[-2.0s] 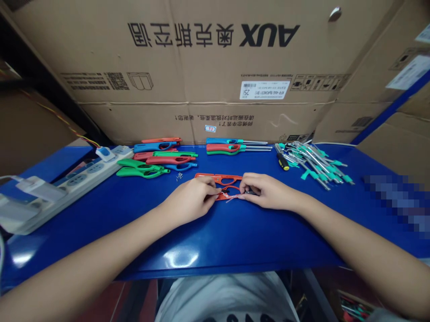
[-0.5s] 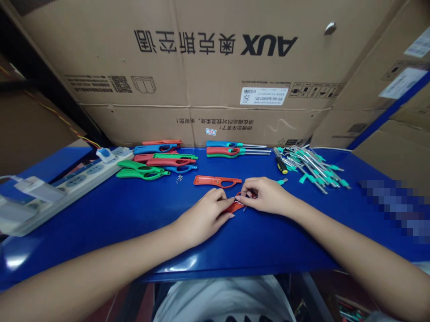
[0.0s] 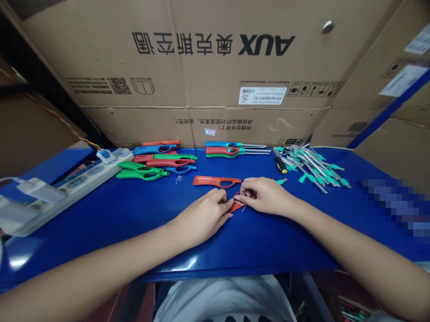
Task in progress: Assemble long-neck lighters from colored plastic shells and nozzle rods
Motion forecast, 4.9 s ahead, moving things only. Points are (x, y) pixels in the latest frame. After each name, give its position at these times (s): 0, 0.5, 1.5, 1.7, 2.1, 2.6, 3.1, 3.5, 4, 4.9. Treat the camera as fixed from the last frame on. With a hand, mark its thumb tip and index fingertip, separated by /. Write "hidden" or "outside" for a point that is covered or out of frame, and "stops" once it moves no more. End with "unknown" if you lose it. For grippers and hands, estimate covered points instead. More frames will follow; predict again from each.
red lighter shell half: (233, 206) (224, 198) stops
left hand: (231, 214)/(235, 208) (216, 202)/(220, 202) (219, 205)/(225, 206) (220, 205)/(225, 206) (217, 206)/(227, 206) (220, 207)/(227, 210) (223, 207)/(230, 208) (223, 207)/(230, 209) (221, 208)/(227, 210) (220, 210)/(225, 210)
right hand: (238, 197)/(244, 199) (244, 203)/(243, 201) (240, 198)/(238, 201) (240, 202)/(236, 203) (239, 207)/(232, 206) (240, 206)/(235, 205) (238, 205)/(238, 205) (238, 203)/(238, 205) (241, 204)/(236, 205) (242, 207)/(235, 205)

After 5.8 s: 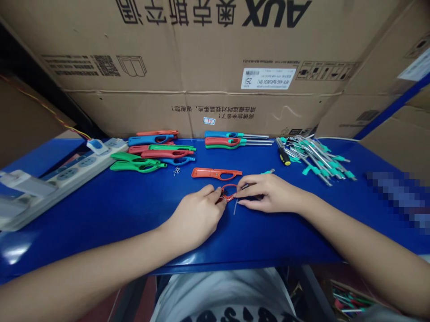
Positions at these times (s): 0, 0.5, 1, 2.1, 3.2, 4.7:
metal nozzle rod with green collar: (263, 176) (263, 176) (265, 178) (270, 191) (267, 191) hidden
green plastic trigger: hidden hidden hidden hidden (258, 170) (234, 192)
left hand: (221, 206)/(222, 203) (221, 206)/(223, 204) (222, 206)/(225, 203) (220, 199)/(229, 192) (220, 202)/(232, 182) (222, 204)/(226, 196)
right hand: (242, 202)/(234, 200) (242, 203)/(234, 200) (242, 204)/(236, 203) (295, 161)/(291, 153) (254, 175)/(257, 171) (244, 193)/(241, 196)

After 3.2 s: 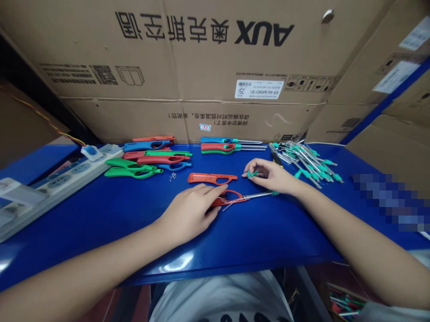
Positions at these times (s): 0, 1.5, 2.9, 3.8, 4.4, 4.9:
green plastic trigger: (252, 174) (230, 196) (226, 200) (232, 197) stops
left hand: (216, 206)/(227, 186) (218, 208)/(222, 201) (217, 208)/(223, 199) (221, 207)/(230, 198) (217, 205)/(226, 193) (219, 203)/(223, 202)
right hand: (249, 180)/(252, 175) (240, 197)/(237, 200) (239, 202)/(235, 204) (266, 157)/(262, 152) (287, 159)/(286, 158) (239, 176)/(244, 175)

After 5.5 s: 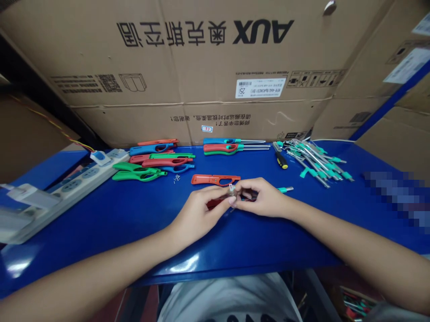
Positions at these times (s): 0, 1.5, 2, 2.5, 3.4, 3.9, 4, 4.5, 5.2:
clear lighter gas tank: (232, 191) (223, 194) stops
left hand: (234, 200)/(240, 194) (231, 196)/(236, 187) (232, 199)/(238, 191) (231, 197)/(229, 196) (232, 199)/(231, 200) (232, 199)/(231, 199) (233, 199)/(231, 200) (233, 199)/(236, 199) (233, 196)/(234, 197)
right hand: (230, 205)/(236, 201) (235, 198)/(233, 198) (235, 195)/(233, 197) (235, 191)/(237, 195) (234, 195)/(236, 197) (236, 192)/(241, 194) (237, 191)/(242, 193) (233, 197)/(242, 194) (234, 188)/(242, 190)

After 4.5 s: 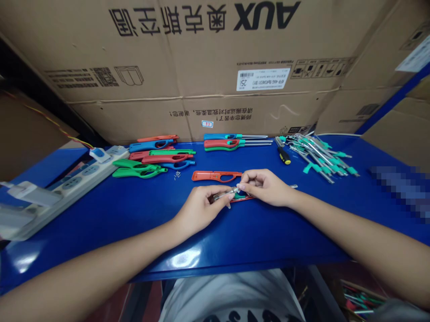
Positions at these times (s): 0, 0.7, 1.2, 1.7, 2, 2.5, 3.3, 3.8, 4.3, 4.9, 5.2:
left hand: (235, 195)/(237, 195) (235, 192)/(236, 193) (235, 195)/(239, 193) (231, 193)/(236, 188) (225, 193)/(226, 190) (223, 203)/(226, 200) stops
right hand: (234, 193)/(244, 190) (236, 184)/(243, 186) (233, 191)/(243, 188) (233, 186)/(241, 190) (236, 174)/(241, 185) (237, 175)/(239, 184) (238, 201)/(228, 200) (238, 201)/(229, 201) (238, 202)/(229, 204) (242, 198)/(233, 196) (245, 201)/(245, 197)

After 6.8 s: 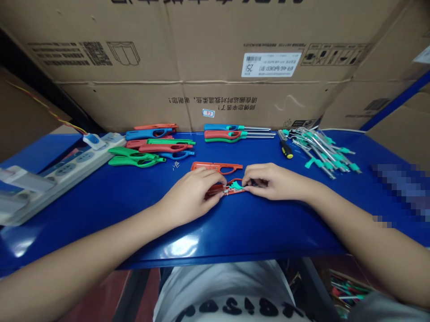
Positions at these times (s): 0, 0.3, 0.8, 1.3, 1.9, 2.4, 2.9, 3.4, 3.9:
left hand: (222, 193)/(227, 189) (224, 193)/(231, 195) (223, 192)/(229, 193) (199, 170)/(207, 167) (226, 196)/(242, 191) (227, 196)/(240, 193) stops
right hand: (248, 189)/(244, 190) (251, 189)/(245, 191) (250, 188)/(245, 190) (251, 190)/(248, 188) (251, 192)/(244, 193) (253, 196)/(242, 195) (254, 198)/(243, 196) (254, 201)/(242, 196) (253, 203)/(239, 194)

